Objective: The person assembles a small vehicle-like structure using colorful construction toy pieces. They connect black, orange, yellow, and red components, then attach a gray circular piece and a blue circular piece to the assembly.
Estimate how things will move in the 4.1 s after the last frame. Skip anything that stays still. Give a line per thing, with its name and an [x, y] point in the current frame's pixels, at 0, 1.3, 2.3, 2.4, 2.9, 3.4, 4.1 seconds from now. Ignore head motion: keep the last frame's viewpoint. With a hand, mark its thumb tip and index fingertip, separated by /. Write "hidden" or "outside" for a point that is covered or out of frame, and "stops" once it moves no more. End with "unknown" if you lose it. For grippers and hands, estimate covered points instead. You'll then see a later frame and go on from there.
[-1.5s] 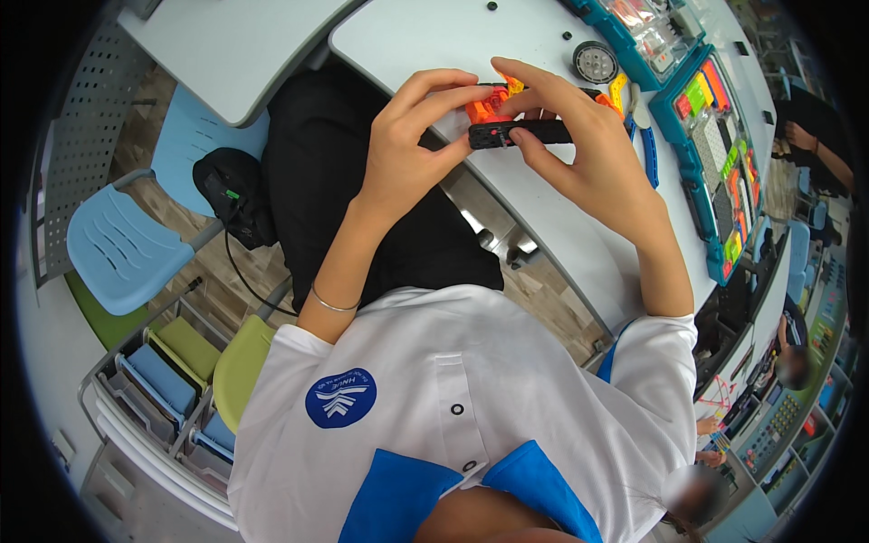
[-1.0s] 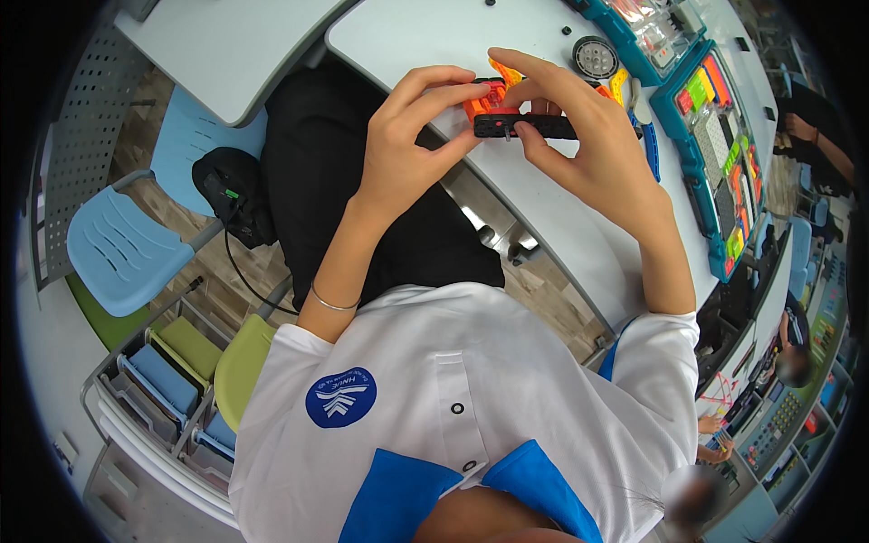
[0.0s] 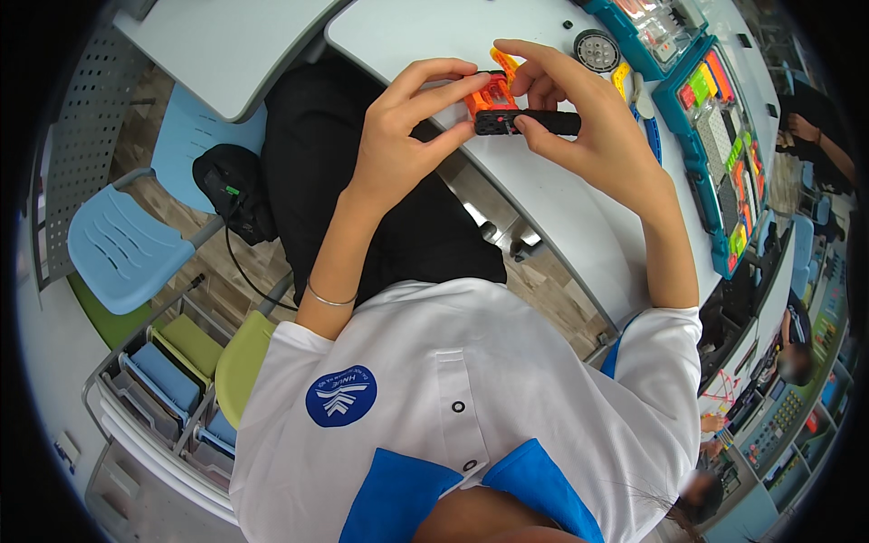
black and orange toy chassis: [527, 115] [520, 92] [523, 99] [523, 102] [523, 102] [527, 103] [526, 114]
yellow bent beam: [621, 77] [621, 77] [621, 77] [621, 77] [621, 77] [619, 80] [558, 99]
gray toy wheel with black tire: [596, 50] [596, 50] [596, 50] [596, 50] [596, 50] [596, 50] [562, 40]
left hand: [468, 127]/[490, 79] [470, 121]/[480, 57] [461, 122]/[471, 50] [460, 125]/[472, 52] [466, 125]/[469, 55] [456, 124]/[473, 64] [457, 134]/[478, 75]
right hand: [532, 123]/[498, 51] [512, 123]/[502, 56] [519, 119]/[514, 55] [516, 124]/[513, 63] [517, 125]/[521, 61] [619, 84]/[631, 71] [588, 107]/[584, 89]

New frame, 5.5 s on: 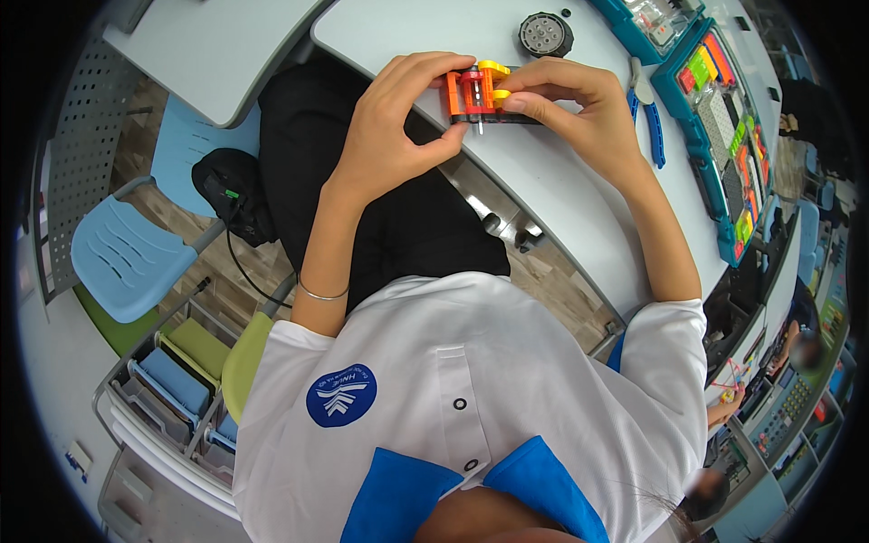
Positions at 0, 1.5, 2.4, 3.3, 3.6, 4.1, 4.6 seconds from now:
black and orange toy chassis: hidden [514, 96] [527, 92] [518, 112] stops
yellow bent beam: [502, 95] [497, 114] [505, 134] [508, 109] [505, 110] [498, 111] [500, 121]
right hand: [509, 103]/[503, 90] [516, 114]/[503, 95] [520, 137]/[517, 119] [518, 114]/[518, 99] [517, 124]/[516, 108] [513, 128]/[510, 112] [514, 129]/[503, 112]

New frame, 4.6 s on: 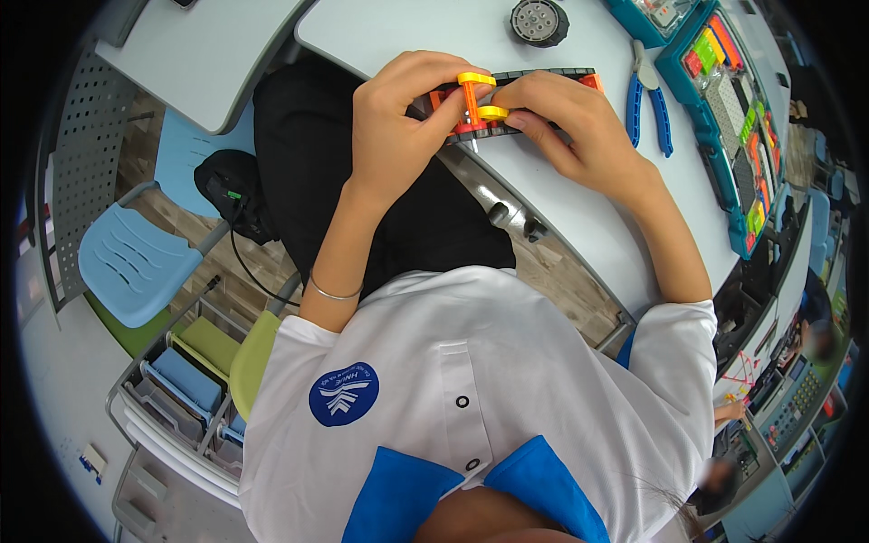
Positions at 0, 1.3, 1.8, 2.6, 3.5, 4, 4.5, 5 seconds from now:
black and orange toy chassis: [511, 103] [508, 111] [509, 113] [509, 108] [531, 101] [558, 145] [569, 107] [568, 91]
yellow bent beam: [493, 113] [488, 131] [489, 123] [488, 127] [524, 82] [547, 95] [530, 92] [523, 84]
left hand: [458, 90]/[476, 71] [463, 102]/[473, 83] [464, 99]/[474, 80] [465, 99]/[474, 78] [493, 109]/[486, 39] [523, 158]/[528, 103] [463, 62]/[493, 77] [451, 57]/[495, 68]
right hand: [510, 119]/[497, 102] [503, 150]/[492, 122] [496, 149]/[487, 113] [499, 148]/[487, 115] [535, 127]/[529, 88] [564, 105]/[535, 121] [557, 78]/[530, 49] [539, 81]/[523, 74]

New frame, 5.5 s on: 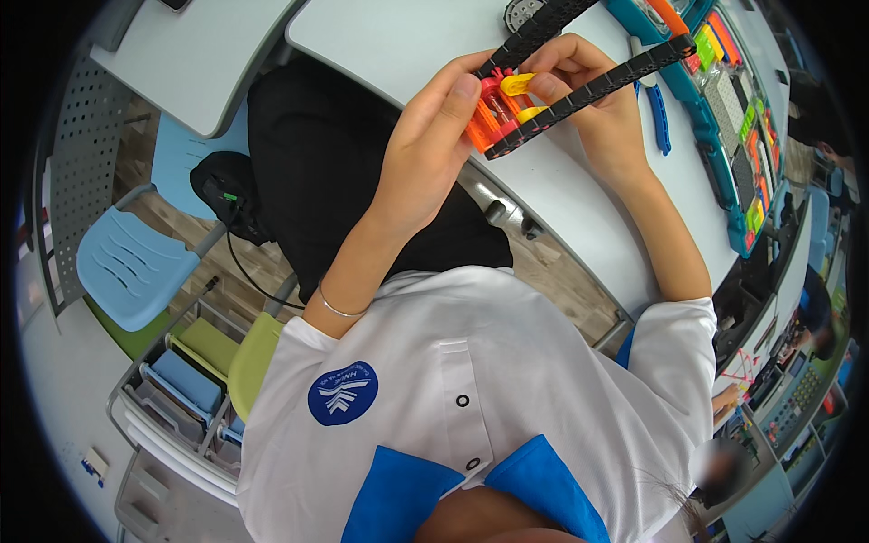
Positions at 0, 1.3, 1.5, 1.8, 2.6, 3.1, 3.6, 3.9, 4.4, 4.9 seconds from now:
black and orange toy chassis: [563, 79] [564, 87] [563, 87] [562, 90] [519, 85] [457, 93] [444, 89] [468, 79] [452, 84] [420, 85]
yellow bent beam: [517, 84] [516, 93] [515, 94] [511, 96] [489, 98] [511, 105] [503, 110] [515, 102] [506, 110] [490, 100]
left hand: [464, 69]/[504, 57] [482, 89]/[517, 87] [499, 98]/[519, 92] [497, 98]/[516, 96] [484, 105]/[504, 83] [485, 124]/[488, 74] [473, 122]/[482, 91] [470, 116]/[484, 83] [467, 118]/[479, 94] [444, 103]/[473, 74]
right hand: [535, 83]/[534, 74] [526, 110]/[541, 96] [525, 109]/[541, 96] [522, 109]/[539, 101] [530, 115]/[528, 97] [533, 115]/[544, 114] [528, 115]/[547, 124] [530, 106]/[546, 117] [525, 120]/[537, 122] [540, 140]/[537, 120]

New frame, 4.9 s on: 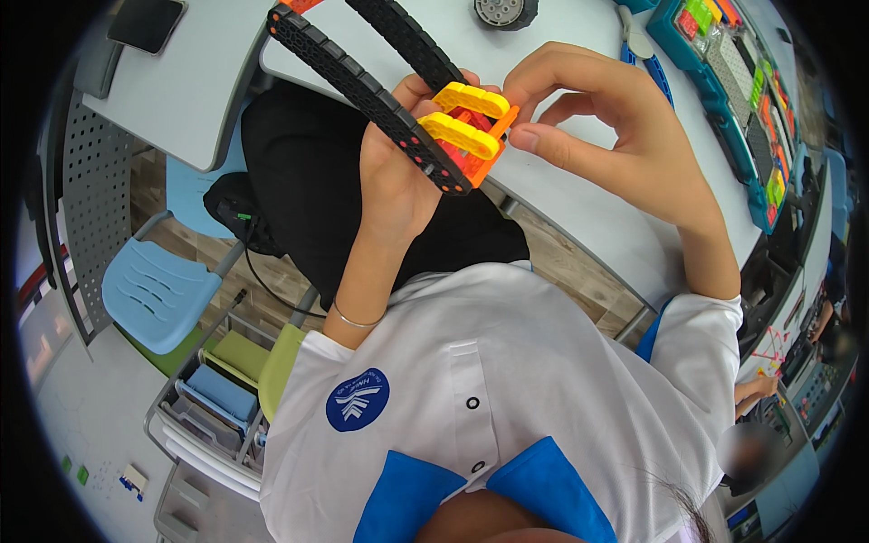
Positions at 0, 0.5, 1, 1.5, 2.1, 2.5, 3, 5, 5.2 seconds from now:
black and orange toy chassis: [394, 95] [371, 106] [416, 177] [443, 148] [459, 139] [462, 139] [456, 139] [456, 138] [459, 126]
yellow bent beam: [470, 98] [465, 91] [486, 97] [478, 89] [476, 88] [476, 88] [471, 78] [465, 50] [473, 40]
left hand: [419, 110]/[450, 72] [424, 111]/[425, 71] [466, 121]/[425, 89] [448, 104]/[424, 93] [455, 102]/[429, 98] [461, 101]/[430, 105] [451, 95]/[428, 85] [451, 82]/[424, 85] [461, 76]/[431, 77]
right hand: [524, 136]/[519, 114] [515, 127]/[493, 105] [513, 104]/[495, 78] [496, 105]/[492, 86] [499, 98]/[506, 73] [500, 98]/[502, 78] [503, 96]/[501, 77] [495, 166]/[496, 150] [493, 146]/[485, 122]

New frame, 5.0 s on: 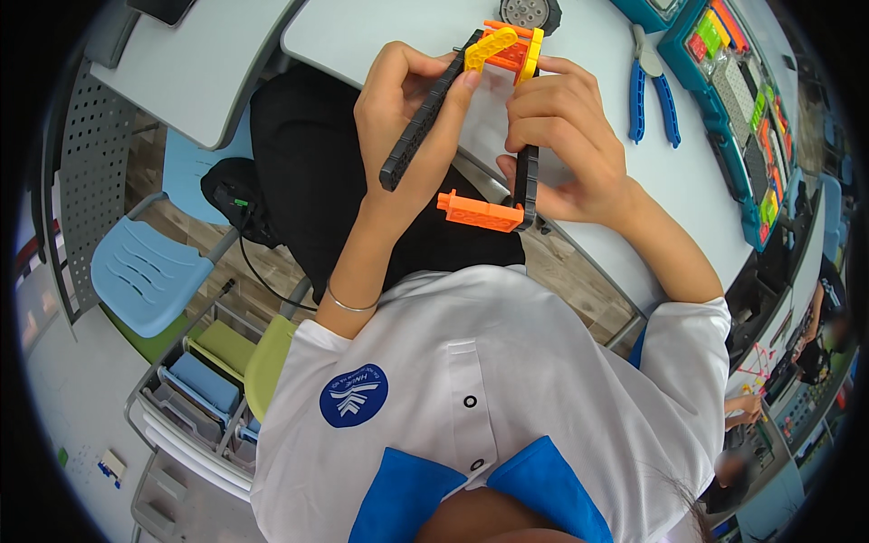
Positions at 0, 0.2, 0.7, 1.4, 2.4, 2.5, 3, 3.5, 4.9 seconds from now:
black and orange toy chassis: [472, 129] [476, 118] [450, 120] [444, 129] [446, 149] [459, 155] [474, 160] [467, 159] [440, 137]
yellow bent beam: [489, 46] [498, 38] [502, 47] [495, 56] [493, 69] [500, 76] [519, 93] [511, 95] [494, 63]
left hand: [472, 75]/[445, 75] [483, 71]/[453, 68] [498, 80]/[476, 50] [489, 89]/[477, 61] [485, 91]/[486, 63] [490, 95]/[495, 69] [500, 105]/[507, 77] [502, 104]/[500, 75] [492, 99]/[480, 66]
right hand: [507, 160]/[512, 143] [506, 140]/[504, 115] [533, 90]/[518, 54] [521, 106]/[506, 59] [530, 129]/[519, 80] [538, 128]/[529, 75] [529, 105]/[519, 87] [529, 102]/[516, 85] [564, 49]/[567, 35]

